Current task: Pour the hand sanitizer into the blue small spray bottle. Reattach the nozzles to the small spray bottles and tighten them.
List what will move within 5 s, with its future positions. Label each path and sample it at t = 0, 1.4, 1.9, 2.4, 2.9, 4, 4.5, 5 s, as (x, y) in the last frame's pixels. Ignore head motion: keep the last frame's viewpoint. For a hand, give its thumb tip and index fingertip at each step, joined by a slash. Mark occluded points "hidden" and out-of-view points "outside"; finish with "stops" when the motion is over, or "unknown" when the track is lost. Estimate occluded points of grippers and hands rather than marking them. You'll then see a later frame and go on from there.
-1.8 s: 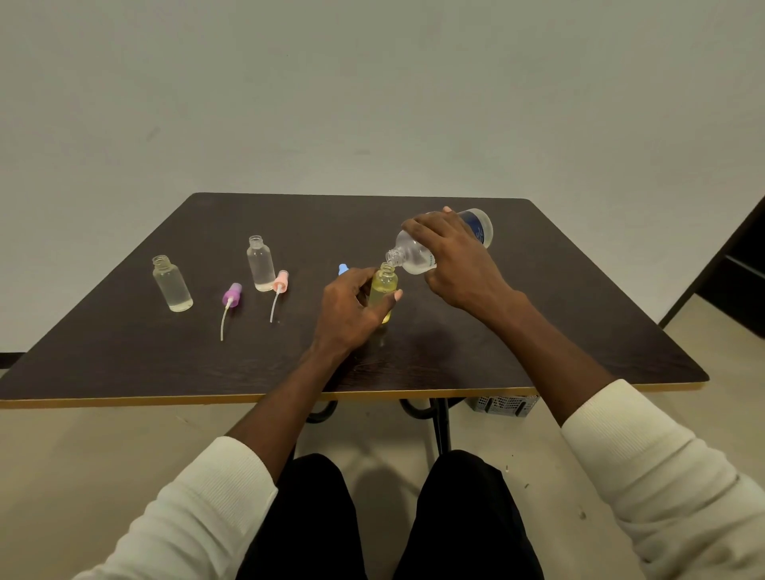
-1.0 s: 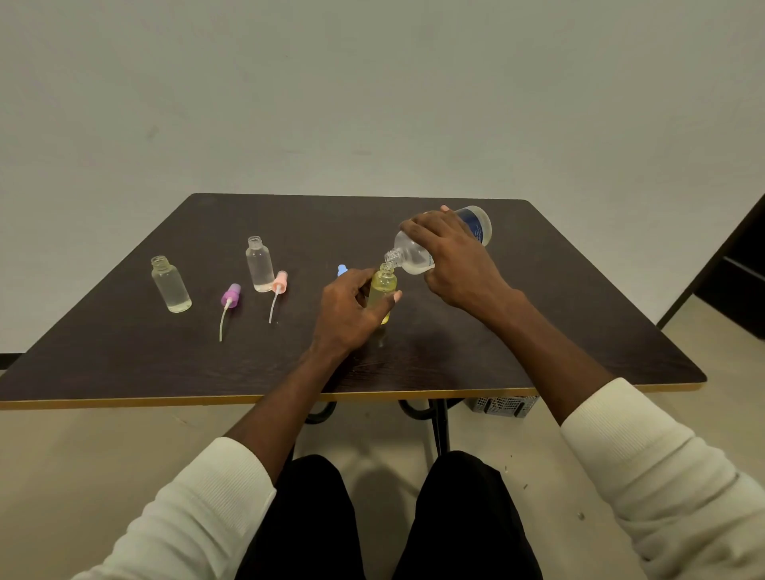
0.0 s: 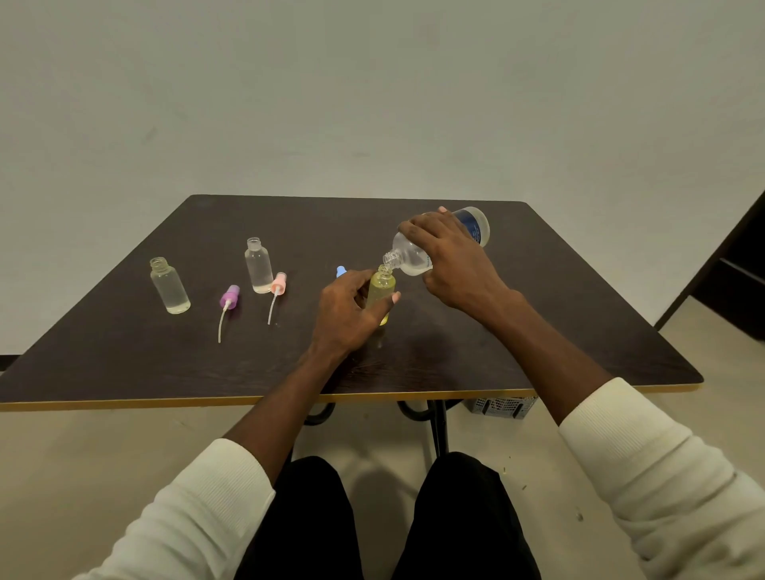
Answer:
large clear sanitizer bottle with blue label: (439, 240) (439, 240) (420, 256) (423, 269) stops
small yellow-tinted spray bottle: (380, 295) (380, 295) (379, 291) (374, 287) (371, 286) (316, 287) stops
blue spray nozzle: (341, 271) (341, 271) (341, 271) (341, 271) (341, 271) (341, 271) (332, 271) (330, 213)
left hand: (394, 293)/(384, 275) (394, 293)/(382, 273) (393, 290)/(377, 273) (388, 285)/(372, 269) (385, 283)/(369, 268) (331, 282)/(320, 272) (330, 284)/(313, 270) (330, 284)/(311, 269)
right hand: (427, 270)/(404, 227) (425, 269)/(403, 226) (411, 277)/(413, 228) (404, 267)/(428, 239) (404, 267)/(441, 235) (351, 271)/(347, 276) (333, 272)/(342, 281) (337, 218)/(335, 211)

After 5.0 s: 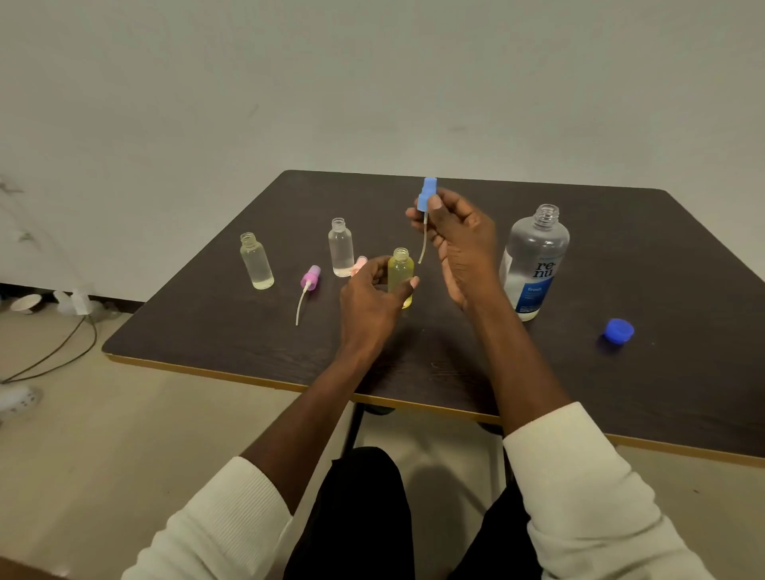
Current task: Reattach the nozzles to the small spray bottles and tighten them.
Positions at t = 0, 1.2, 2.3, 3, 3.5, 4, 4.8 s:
blue spray nozzle: (427, 197) (438, 187) (399, 236) (400, 238) (396, 236) stops
right hand: (430, 203)/(428, 194) (439, 197)/(438, 187) (407, 252)/(399, 236) (398, 255)/(396, 242) (397, 250)/(398, 240) (396, 253)/(397, 242) (406, 249)/(402, 236)

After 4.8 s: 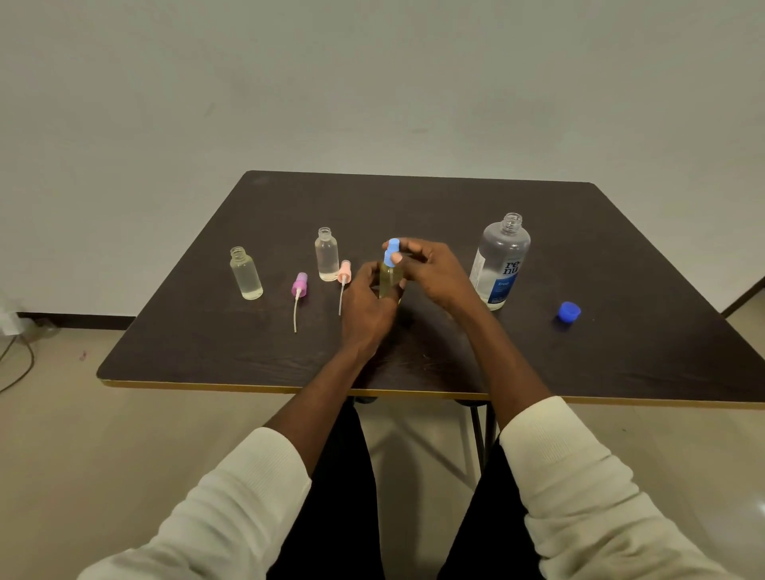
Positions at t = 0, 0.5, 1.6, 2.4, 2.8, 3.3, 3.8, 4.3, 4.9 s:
small yellow-tinted spray bottle: (390, 279) (391, 282) (391, 281) (393, 282) (393, 281) (393, 281) (393, 280) (394, 255) (391, 258)
blue spray nozzle: (392, 251) (392, 254) (391, 254) (394, 253) (394, 253) (394, 253) (393, 252) (394, 229) (394, 227)
left hand: (401, 279)/(394, 271) (403, 280)/(392, 271) (403, 279)/(394, 267) (404, 282)/(397, 264) (402, 282)/(397, 264) (403, 282)/(396, 268) (403, 288)/(395, 267) (406, 263)/(395, 252) (328, 251)/(298, 229)
right hand: (395, 256)/(389, 243) (395, 259)/(392, 246) (393, 258)/(386, 247) (397, 259)/(388, 240) (391, 262)/(393, 242) (390, 259)/(397, 243) (424, 276)/(415, 270) (427, 281)/(413, 274) (354, 279)/(330, 259)

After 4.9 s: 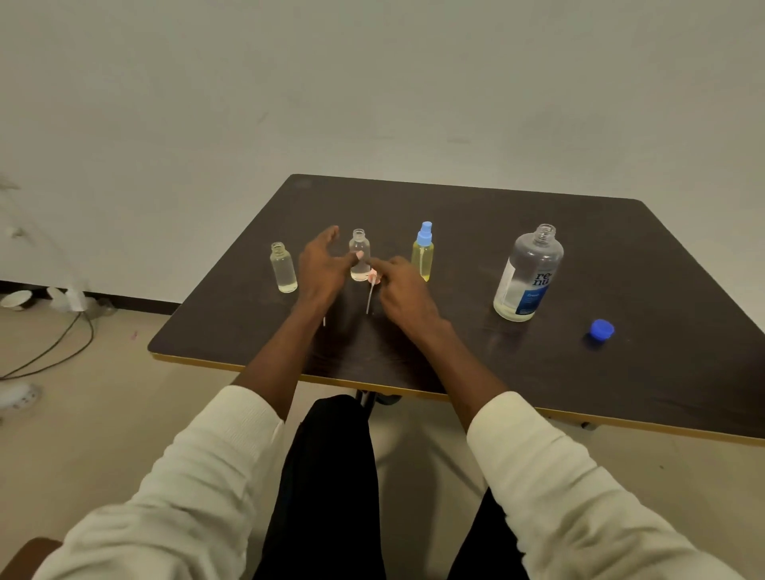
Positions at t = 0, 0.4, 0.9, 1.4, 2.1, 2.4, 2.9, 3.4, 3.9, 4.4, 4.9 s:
small clear spray bottle: (360, 255) (358, 255) (378, 275) stops
light pink spray nozzle: (374, 276) (372, 277) (405, 295) (409, 212) (381, 248) stops
left hand: (360, 251)/(334, 229) (367, 252)/(355, 238) (383, 271)/(372, 257) (390, 283)/(382, 266) stops
right hand: (383, 280)/(362, 259) (380, 285)/(374, 286) (404, 297)/(406, 294) (404, 217)/(411, 202) (381, 245)/(381, 244) (383, 247)/(376, 234) (386, 253)/(382, 244) (376, 253)/(385, 233) (382, 249)/(383, 235) (387, 249)/(381, 237) (385, 257)/(383, 247)

